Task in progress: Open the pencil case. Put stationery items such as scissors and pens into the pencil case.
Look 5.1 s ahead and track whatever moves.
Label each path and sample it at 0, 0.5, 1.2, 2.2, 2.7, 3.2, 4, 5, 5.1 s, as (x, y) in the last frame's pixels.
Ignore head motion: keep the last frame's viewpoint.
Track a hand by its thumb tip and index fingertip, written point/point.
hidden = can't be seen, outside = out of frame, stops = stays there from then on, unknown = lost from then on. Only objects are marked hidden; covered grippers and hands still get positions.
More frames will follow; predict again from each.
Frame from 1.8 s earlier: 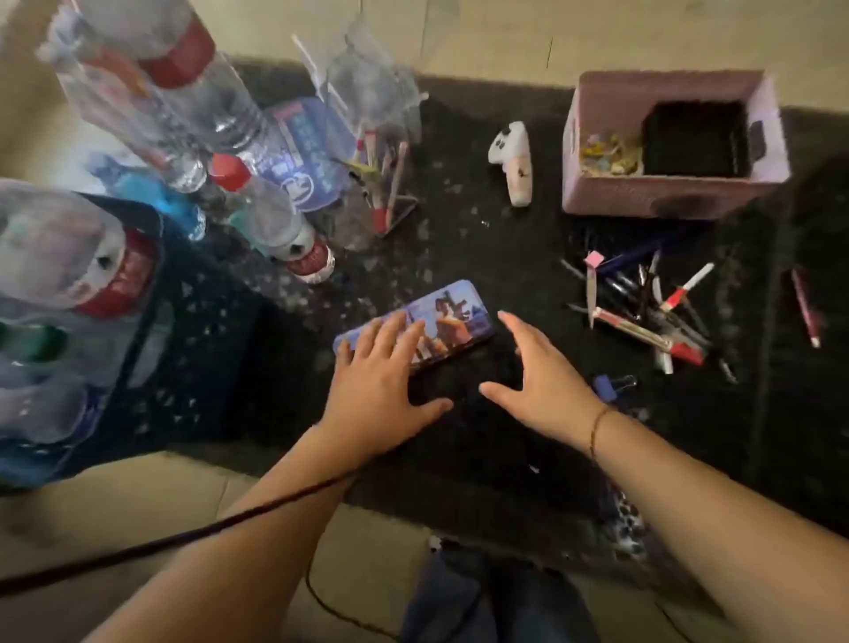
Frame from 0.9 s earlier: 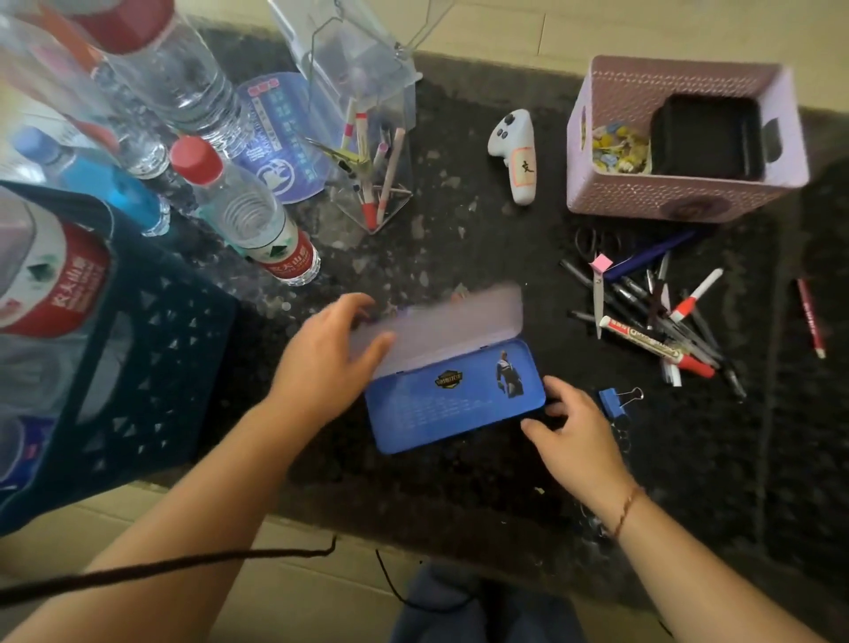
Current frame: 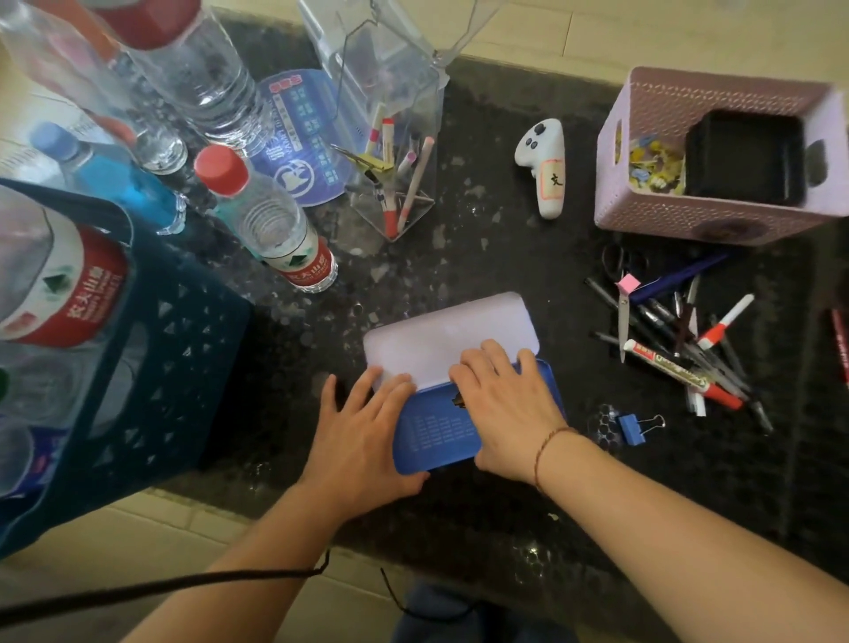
hinged tin pencil case: (458, 371) (456, 388) (483, 407) (476, 415) (477, 422) (472, 411) (464, 401) (471, 409) (472, 406)
blue inner tray: (475, 416) (594, 436) (841, 593) outside outside stops
black-handled scissors: (624, 294) (624, 294) (624, 294) (618, 285) (600, 309) (476, 417) (441, 420) (449, 418) (450, 417)
pink eraser: (627, 282) (627, 282) (627, 282) (627, 282) (597, 298) (473, 416) (468, 409) hidden hidden
left hand: (427, 477)/(410, 387) (427, 479)/(413, 384) (459, 479)/(442, 392) (456, 484)/(439, 395) (458, 484)/(439, 403) (455, 475)/(437, 388) (456, 472)/(447, 406) stops
right hand: (475, 441)/(453, 374) (596, 481)/(611, 400) (782, 571)/(832, 488) (613, 314)/(639, 317) (601, 334)/(620, 353) (508, 452)/(527, 434) (457, 421)/(467, 404) (527, 410)/(537, 392) (532, 403)/(545, 388)

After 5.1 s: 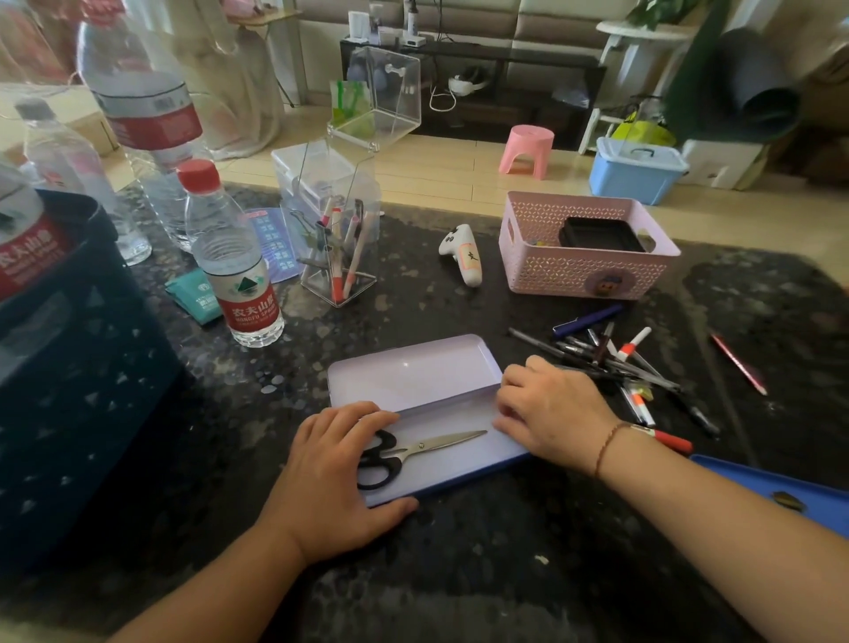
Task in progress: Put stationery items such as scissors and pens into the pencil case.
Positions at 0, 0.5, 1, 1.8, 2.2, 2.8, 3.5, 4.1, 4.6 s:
dark blue fountain pen: (588, 320) (588, 320) (564, 319) (463, 405) (423, 413) (429, 418) stops
red whiteboard marker: (661, 437) (661, 437) (661, 437) (661, 437) (661, 437) (619, 427) (448, 477) (522, 487) (522, 487)
blue binder clip: (597, 445) (597, 445) (597, 445) (597, 445) (597, 445) (597, 445) (597, 445) (598, 447) (462, 424)
left hand: (416, 505)/(399, 423) (417, 503)/(413, 445) (419, 508)/(404, 401) (416, 511)/(395, 404) (415, 513)/(405, 435) (418, 511)/(414, 459) (417, 511)/(410, 449) (413, 512)/(413, 460) (416, 513)/(414, 453)
right hand: (488, 417)/(498, 408) (587, 369)/(588, 361) (567, 325)/(553, 316) (489, 387)/(495, 392) (445, 404)/(478, 392) (624, 437)/(615, 414) (483, 472)/(456, 465) (608, 464)/(572, 420) (516, 381)/(524, 388)

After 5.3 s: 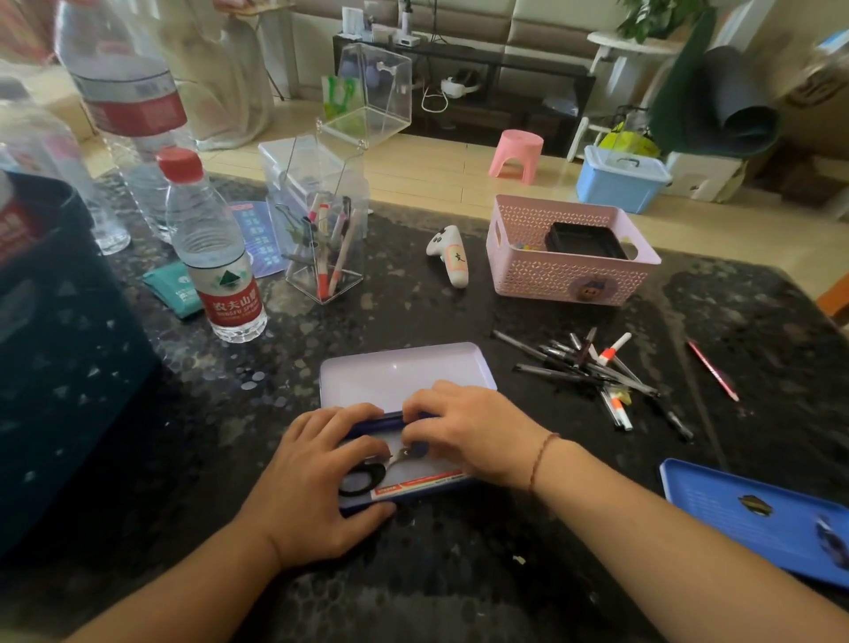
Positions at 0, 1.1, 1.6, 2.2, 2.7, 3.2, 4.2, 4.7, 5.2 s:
hinged tin pencil case: (414, 422) (469, 430) (468, 424) (467, 425) (467, 425) (468, 426) (465, 425) (469, 426) (462, 428)
blue binder clip: (415, 448) (540, 439) (533, 439) stops
small white marker with red cap: (614, 349) (614, 349) (614, 349) (614, 349) (614, 349) (614, 349) (614, 349) (613, 349) (471, 475)
left hand: (394, 511)/(393, 460) (462, 515)/(471, 401) (487, 509)/(478, 408) (483, 514)/(470, 418) (488, 511)/(477, 407) (534, 525)/(537, 426) (504, 509)/(510, 402) (465, 479)/(482, 388) (425, 455)/(458, 392)
right hand: (421, 448)/(410, 438) (542, 459)/(545, 452) (528, 443)/(549, 447) (531, 441)/(549, 440) (530, 444)/(552, 450) (623, 384)/(634, 413) (539, 460)/(559, 459) (616, 353)/(604, 348) (481, 473)/(472, 470)

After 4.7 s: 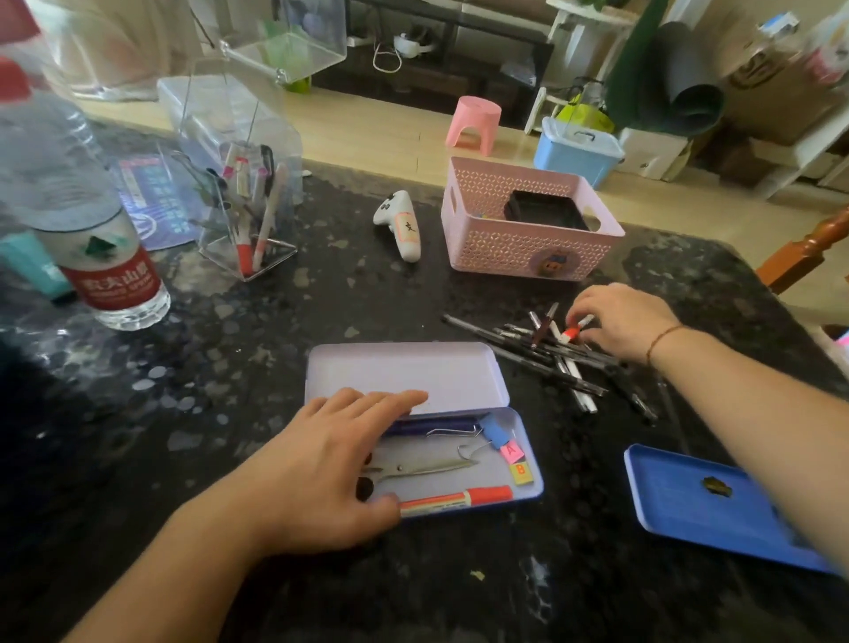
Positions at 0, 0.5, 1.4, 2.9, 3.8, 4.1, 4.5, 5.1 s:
small white marker with red cap: (576, 329) (420, 483) (440, 486) stops
brown and silver pen: (544, 325) (544, 325) (537, 328) (443, 452) (426, 449) (427, 450) (442, 450) (442, 450)
left hand: (412, 493)/(434, 380) (368, 460)/(405, 385) (398, 439)/(419, 372) (405, 451)/(414, 438) (405, 468)/(412, 435) (406, 475)/(413, 443) (403, 448)/(409, 414) (333, 404)/(327, 410)
right hand: (579, 333)/(566, 327) (433, 480)/(422, 475) (555, 337)/(533, 327) (510, 443)/(509, 438) (475, 460)/(482, 452) (479, 458)/(482, 452) (512, 427)/(512, 417) (783, 590)/(760, 454)

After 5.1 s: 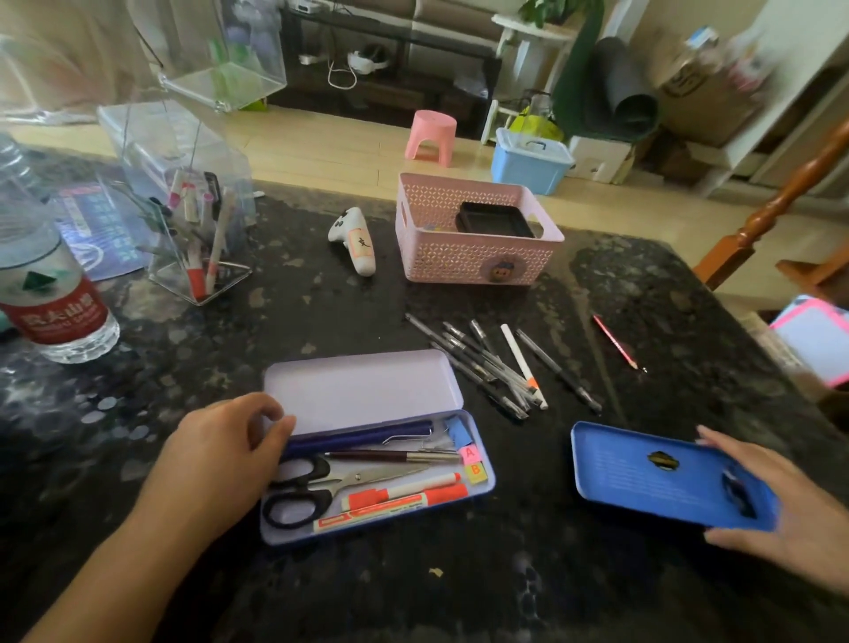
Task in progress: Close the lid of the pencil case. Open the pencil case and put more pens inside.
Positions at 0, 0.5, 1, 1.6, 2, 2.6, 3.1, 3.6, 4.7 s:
hinged tin pencil case: (374, 441) (374, 441) (365, 419) (364, 429) (380, 469) (369, 473) stops
blue inner tray: (674, 477) (379, 473) (378, 467) (378, 478) (373, 527) stops
clear black gel pen: (488, 388) (488, 388) (488, 388) (488, 388) (488, 388) (384, 470) (366, 486) (346, 486) (346, 486)
clear black gel pen: (558, 370) (558, 370) (558, 370) (558, 370) (558, 370) (558, 370) (558, 370) (559, 371) (280, 533)
left hand: (289, 420)/(284, 426) (344, 431)/(347, 403) (392, 509)/(371, 414) (416, 512)/(364, 429) (425, 560)/(378, 463) (324, 445)/(316, 394) (340, 500)/(341, 487) (327, 491)/(334, 475) (289, 439)/(317, 425)
right hand: (710, 553)/(688, 432) (421, 522)/(409, 395) (405, 509)/(410, 409) (405, 504)/(414, 405) (483, 444)/(486, 398) (456, 470)/(457, 460) (419, 477)/(421, 476) (580, 398)/(590, 393) (297, 520)/(293, 518)

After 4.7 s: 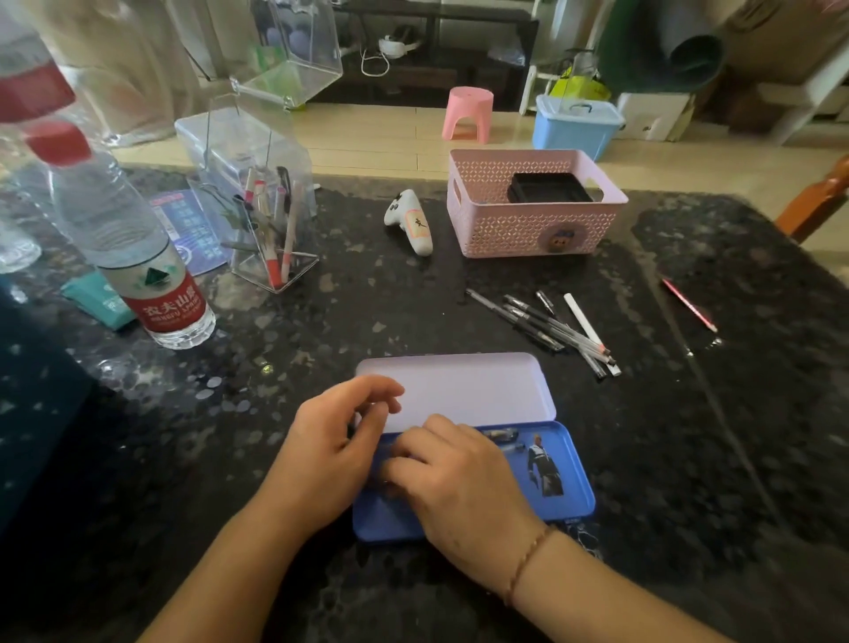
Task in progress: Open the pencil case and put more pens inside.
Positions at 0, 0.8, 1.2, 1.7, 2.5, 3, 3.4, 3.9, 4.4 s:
clear black gel pen: (385, 485) (437, 452) (445, 449) stops
clear black gel pen: (557, 327) (557, 327) (563, 329) (510, 319) (457, 474) (455, 459) stops
clear black gel pen: (515, 320) (515, 320) (515, 320) (515, 320) (515, 320) (515, 320) (515, 322) (544, 322) (439, 442)
left hand: (379, 405)/(402, 392) (410, 470)/(408, 437) (418, 468)/(414, 426) (440, 397)/(444, 384) (461, 498)/(454, 458) (432, 474)/(416, 463) (422, 448)/(406, 450) (454, 413)/(435, 337) (435, 443)/(427, 420)
right hand: (391, 479)/(387, 477) (484, 460)/(492, 450) (594, 366)/(601, 353) (558, 373)/(559, 371) (507, 477)/(508, 465) (492, 470)/(505, 457) (552, 350)/(553, 336) (528, 319)/(534, 313) (486, 447)/(475, 427)

